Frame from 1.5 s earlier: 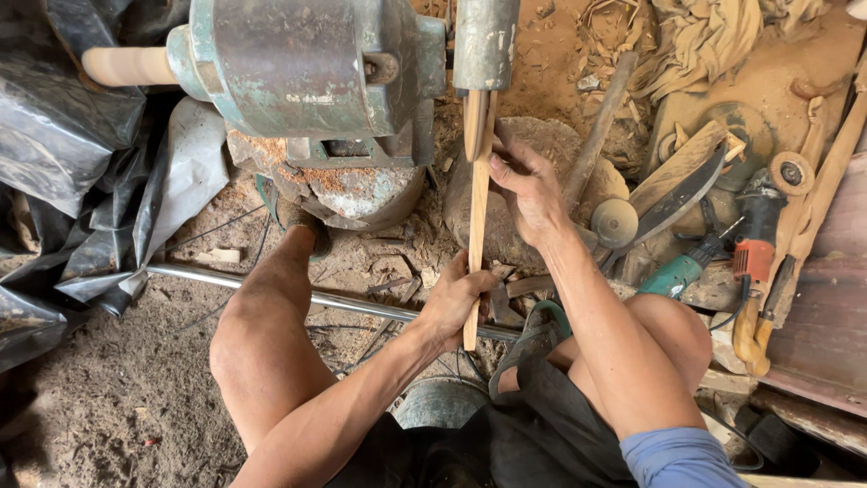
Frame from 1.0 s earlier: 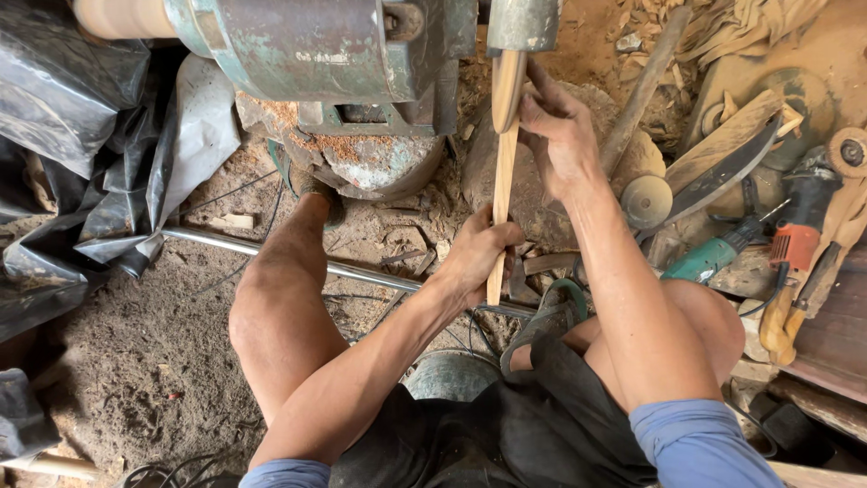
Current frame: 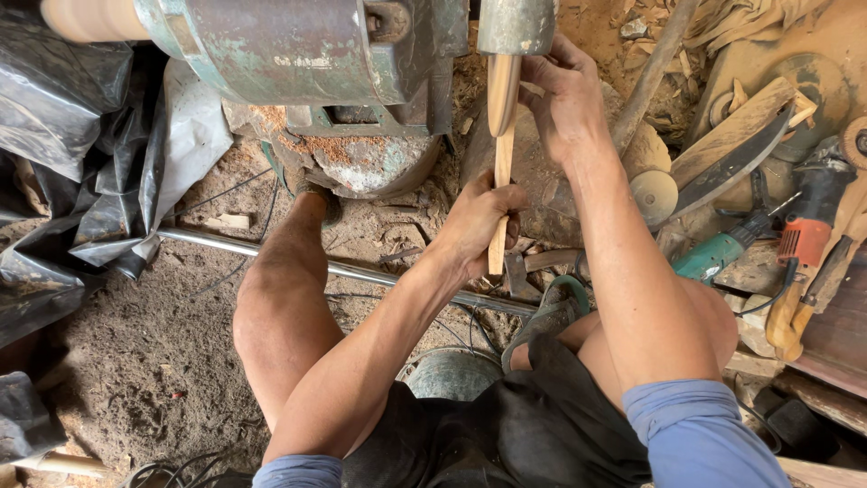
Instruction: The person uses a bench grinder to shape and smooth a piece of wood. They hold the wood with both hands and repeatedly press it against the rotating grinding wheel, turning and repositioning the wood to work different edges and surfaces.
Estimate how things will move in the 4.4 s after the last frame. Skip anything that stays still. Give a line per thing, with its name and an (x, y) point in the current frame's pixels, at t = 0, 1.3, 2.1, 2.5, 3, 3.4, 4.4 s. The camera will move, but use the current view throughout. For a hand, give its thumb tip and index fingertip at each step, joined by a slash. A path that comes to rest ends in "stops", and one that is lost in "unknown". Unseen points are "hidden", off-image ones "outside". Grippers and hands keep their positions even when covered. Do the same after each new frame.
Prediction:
left hand: (526, 197)/(519, 189) (508, 274)/(504, 252) (509, 250)/(506, 231) (518, 227)/(514, 213) (528, 193)/(522, 183) (529, 179)/(525, 168) (508, 261)/(506, 246)
right hand: (527, 56)/(519, 35) (508, 140)/(519, 91) (512, 108)/(519, 60) (519, 83)/(524, 41) (530, 48)/(523, 22) (530, 48)/(525, 10) (506, 124)/(516, 78)

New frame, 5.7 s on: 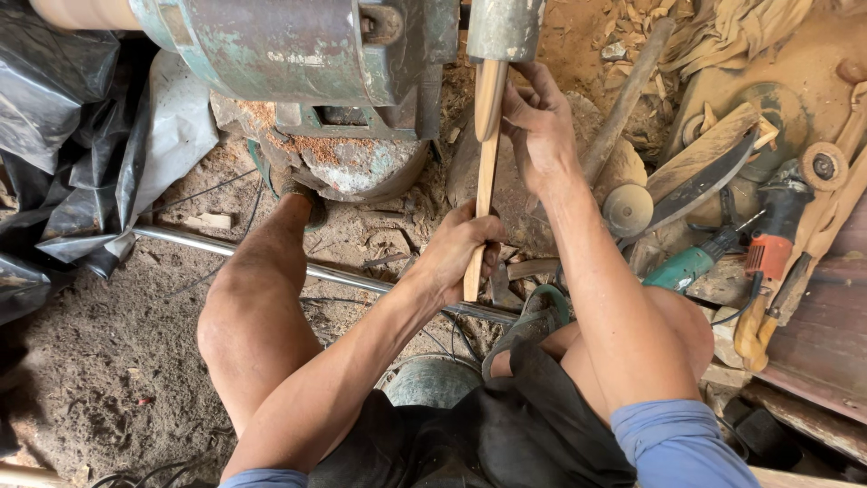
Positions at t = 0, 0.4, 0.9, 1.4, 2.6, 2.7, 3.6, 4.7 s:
carved wooden knife sheath: (489, 149) (491, 147) (550, 116) (517, 137) (489, 145) (488, 146) (485, 156) (480, 163)
left hand: (503, 231)/(495, 222) (507, 205)/(499, 196) (521, 234)/(481, 204) (508, 235)/(481, 202) (507, 218)/(496, 195) (505, 222)/(496, 200) (490, 292)/(470, 241) (485, 306)/(471, 257)
right hand: (503, 91)/(505, 58) (510, 65)/(510, 41) (608, 97)/(582, 71) (552, 102)/(544, 61) (505, 56)/(502, 28) (503, 66)/(500, 33) (497, 116)/(498, 80) (492, 124)/(493, 88)

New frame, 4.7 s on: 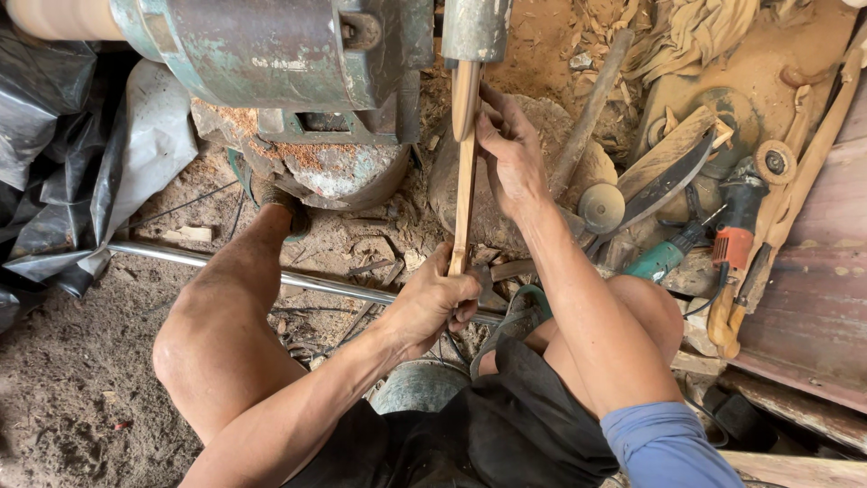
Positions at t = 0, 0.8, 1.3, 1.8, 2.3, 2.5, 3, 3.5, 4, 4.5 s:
carved wooden knife sheath: (467, 156) (519, 117) (569, 140) (577, 145) (576, 146) (573, 147) (570, 145) (556, 135) (533, 92) (489, 137)
left hand: (478, 292)/(462, 249) (531, 273)/(468, 218) (517, 243)/(523, 243) (521, 224)/(530, 228) (520, 224)/(531, 229) (518, 223)/(530, 228) (515, 223)/(528, 227) (540, 242)/(489, 195) (532, 237)/(508, 198) (512, 168)/(499, 162)
right hand: (477, 119)/(477, 87) (573, 80)/(539, 65) (644, 110)/(568, 71) (656, 118)/(569, 79) (655, 122)/(569, 81) (654, 120)/(567, 81) (652, 115)/(567, 78) (633, 120)/(561, 79) (557, 62)/(542, 38) (508, 54)/(492, 33)

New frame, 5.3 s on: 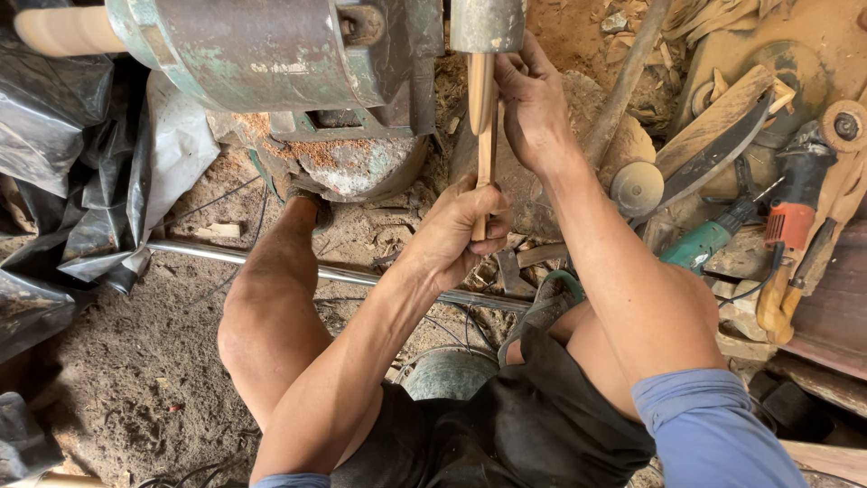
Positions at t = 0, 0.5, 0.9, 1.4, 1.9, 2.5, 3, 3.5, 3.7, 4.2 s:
carved wooden knife sheath: (488, 136) (484, 147) (485, 162) (484, 170) (484, 162) (485, 148) (484, 157) (480, 182) (520, 149) (552, 137)
left hand: (505, 201)/(495, 191) (498, 254)/(488, 226) (498, 291)/(490, 253) (496, 317)/(489, 280) (497, 303)/(486, 270) (499, 257)/(489, 232) (499, 276)/(490, 242) (499, 322)/(488, 283) (520, 314)/(474, 265) (515, 282)/(491, 251)
right hand: (497, 58)/(495, 30) (491, 102)/(492, 60) (487, 138)/(493, 96) (487, 161)/(489, 125) (489, 144)/(493, 104) (491, 103)/(491, 60) (489, 123)/(490, 81) (490, 164)/(489, 125) (552, 161)/(507, 133) (587, 148)/(538, 112)

